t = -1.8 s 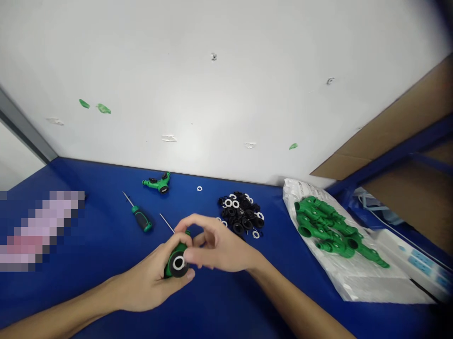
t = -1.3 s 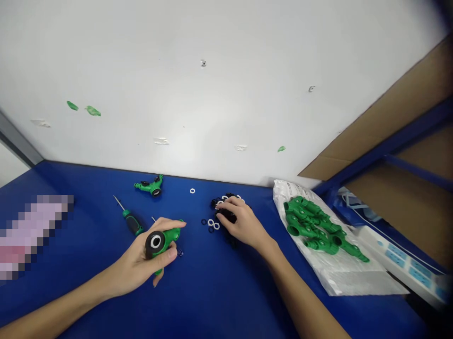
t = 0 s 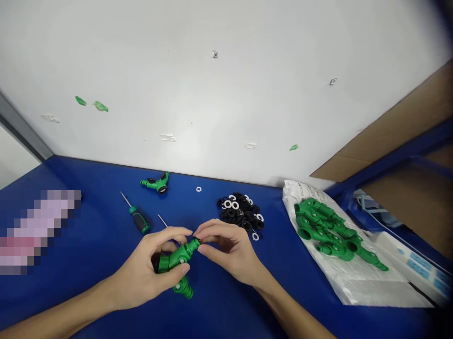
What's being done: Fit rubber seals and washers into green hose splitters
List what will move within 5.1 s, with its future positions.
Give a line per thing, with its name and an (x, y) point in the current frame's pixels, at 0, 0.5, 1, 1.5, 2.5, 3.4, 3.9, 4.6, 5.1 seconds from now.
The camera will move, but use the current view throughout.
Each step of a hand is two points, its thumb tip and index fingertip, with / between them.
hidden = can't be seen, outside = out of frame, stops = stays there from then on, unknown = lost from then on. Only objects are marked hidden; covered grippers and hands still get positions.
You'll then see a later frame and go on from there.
green Y-shaped hose splitter: (178, 262) (177, 265) (177, 272) (173, 270) (171, 249) (178, 263) (179, 272) (181, 291) (179, 289)
small black rubber O-ring: (197, 239) (195, 243) (195, 248) (186, 234) (159, 220) hidden hidden hidden hidden
small black rubber O-ring: hidden hidden hidden hidden hidden (207, 246) (200, 246) (200, 262) (199, 263)
left hand: (186, 262)/(193, 238) (184, 264)/(196, 243) (187, 269)/(192, 253) (184, 252)/(182, 236) (178, 228)/(167, 216) (190, 270)/(185, 255) (195, 279)/(198, 239) (192, 293)/(200, 263) (189, 293)/(194, 268)
right hand: (199, 249)/(194, 241) (197, 246)/(196, 246) (197, 252)/(199, 257) (192, 246)/(189, 245) (218, 230)/(218, 232) (207, 254)/(204, 247) (199, 252)/(196, 249) (199, 278)/(206, 268) (200, 269)/(206, 272)

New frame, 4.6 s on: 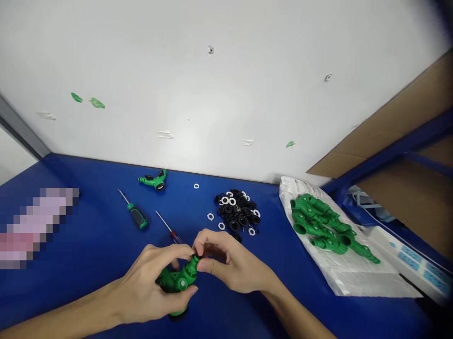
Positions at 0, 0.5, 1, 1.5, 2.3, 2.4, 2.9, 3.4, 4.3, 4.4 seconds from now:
green Y-shaped hose splitter: (177, 282) (176, 281) (175, 283) (171, 281) (176, 273) (176, 272) (175, 246) (186, 202) (178, 213) (178, 215)
small black rubber O-ring: (196, 255) (195, 256) (194, 260) (192, 250) (191, 244) (191, 243) (176, 220) (183, 179) (180, 189) (180, 191)
left hand: (189, 285)/(196, 256) (186, 285)/(191, 261) (185, 289)/(194, 266) (184, 275)/(185, 252) (189, 275)/(192, 248) (189, 272)/(192, 251) (181, 245)/(178, 219) (195, 191)/(191, 176) (182, 218)/(184, 195) (183, 222)/(183, 198)
right hand: (195, 269)/(202, 260) (196, 261)/(202, 264) (195, 264)/(202, 266) (191, 260)/(195, 260) (191, 251)/(192, 251) (194, 247)/(193, 249) (225, 213)/(222, 213) (227, 213)/(223, 213) (231, 209)/(225, 201) (225, 212)/(219, 203)

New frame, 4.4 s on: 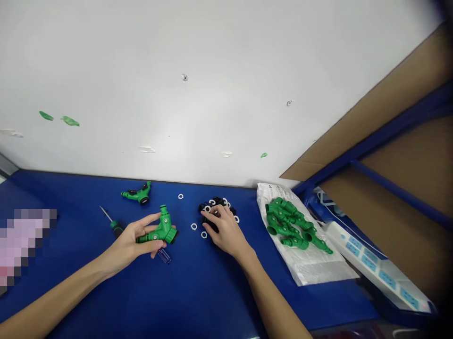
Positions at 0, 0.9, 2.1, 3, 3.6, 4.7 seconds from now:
green Y-shaped hose splitter: (162, 231) (160, 229) (160, 245) (163, 246) (162, 254) (159, 256)
small black rubber O-ring: (139, 240) hidden (150, 270) (151, 271) (153, 281) (138, 281)
small black rubber O-ring: (163, 207) (157, 206) (153, 224) (160, 223) (160, 227) (152, 229)
black valve knob: hidden (201, 218) (169, 233) (170, 233) (170, 238) (163, 240)
left hand: (166, 238)/(167, 212) (164, 232)/(165, 215) (171, 238)/(165, 233) (169, 237)/(175, 222) (169, 242)/(177, 225) (166, 237)/(167, 237)
right hand: (207, 221)/(202, 213) (197, 223)/(193, 221) (169, 240)/(174, 241) (172, 239)/(167, 230) (172, 243)/(166, 236) (214, 226)/(212, 221)

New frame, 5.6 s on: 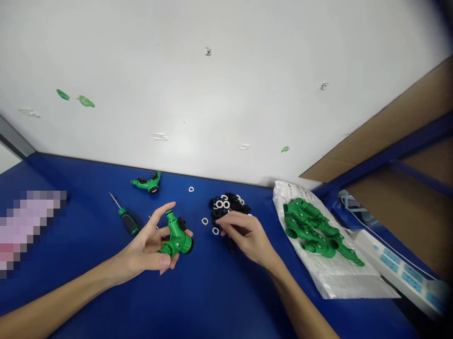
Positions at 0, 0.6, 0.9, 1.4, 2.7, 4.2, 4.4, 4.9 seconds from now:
green Y-shaped hose splitter: (176, 240) (174, 244) (167, 242) (165, 241) (172, 255) (169, 250) stops
small black rubber O-ring: hidden hidden hidden (149, 256) (156, 262) (154, 259) (153, 260) (150, 255)
small black rubber O-ring: (169, 214) (170, 218) (170, 218) (168, 219) hidden (171, 224) stops
black valve knob: (181, 224) (181, 227) (178, 226) (177, 229) hidden (180, 236) stops
black valve knob: (219, 227) (201, 238) (171, 249) (165, 250) (172, 252) (170, 256) (167, 256) (166, 256)
left hand: (169, 256)/(174, 202) (167, 257)/(180, 207) (169, 233)/(180, 208) (163, 217)/(179, 210) (172, 222)/(190, 222) (166, 220)/(180, 218) stops
right hand: (222, 224)/(213, 226) (199, 240)/(193, 237) (174, 249)/(163, 249) (175, 248)/(161, 254) (183, 254)/(169, 259) (184, 256)/(167, 252) (185, 259)/(164, 252) (173, 262)/(162, 262)

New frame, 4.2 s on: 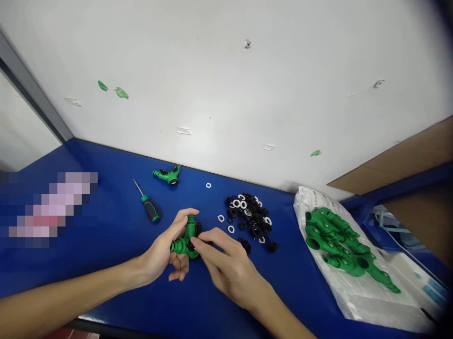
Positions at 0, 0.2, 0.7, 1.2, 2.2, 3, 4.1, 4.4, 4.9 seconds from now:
small black rubber O-ring: (173, 247) (173, 247) (171, 243) (176, 232) (167, 224) (167, 225) (168, 240) (168, 243) (169, 250)
small black rubber O-ring: (191, 217) (190, 216) (194, 216) (210, 215) (202, 209) (203, 209) (200, 210) stops
black valve knob: (191, 246) (189, 245) (188, 246) (195, 243) hidden (184, 230) (190, 243) (190, 244) (191, 249)
tiny metal screw: hidden hidden hidden hidden hidden (241, 212) (207, 228) stops
left hand: (187, 212)/(198, 212) (187, 211)/(197, 210) (185, 210)/(198, 209) (206, 249)/(213, 218) (200, 227)/(201, 214) (199, 230)/(203, 212) (206, 249)/(199, 203) (206, 250)/(200, 203) (199, 235)/(202, 208)
right hand: (204, 248)/(189, 242) (205, 251)/(186, 242) (194, 252)/(183, 250) (200, 244)/(196, 240) (258, 215)/(254, 216) (244, 209)/(239, 207) (209, 229)/(204, 229) (214, 227)/(206, 231) (215, 229)/(208, 232)

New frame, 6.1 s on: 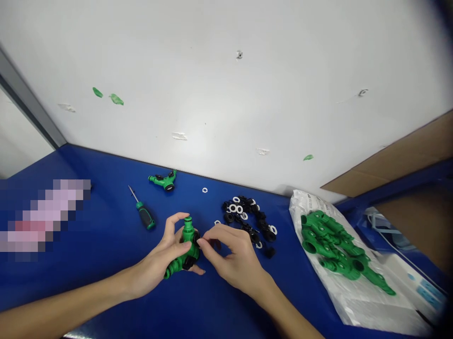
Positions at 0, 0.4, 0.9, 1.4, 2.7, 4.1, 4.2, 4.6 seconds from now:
green Y-shaped hose splitter: (185, 253) (186, 254) (184, 252) (166, 212) (177, 229) stops
red-handled screwdriver: (177, 259) (177, 259) (177, 259) (177, 259) (225, 225) stops
small black rubber O-ring: (168, 273) hidden hidden hidden (161, 249) hidden hidden hidden
small black rubber O-ring: (188, 219) (188, 221) (182, 223) hidden (176, 203) (176, 206) stops
black valve knob: (196, 238) (197, 239) (192, 237) (173, 196) (186, 218) stops
black valve knob: (189, 263) (190, 264) (179, 239) (169, 216) (180, 238) stops
tiny metal screw: (197, 240) (198, 237) (186, 216) (175, 196) (188, 219) stops
left hand: (192, 233)/(188, 215) (192, 235)/(189, 215) (192, 245)/(190, 214) (172, 198)/(169, 185) (188, 216)/(184, 200) (188, 218)/(183, 205) stops
right hand: (203, 240)/(201, 248) (202, 239)/(199, 241) (196, 240)/(190, 245) (209, 226)/(201, 226) (244, 232)/(238, 224) (236, 230)/(230, 229) (237, 228)/(230, 225) (234, 233)/(229, 229)

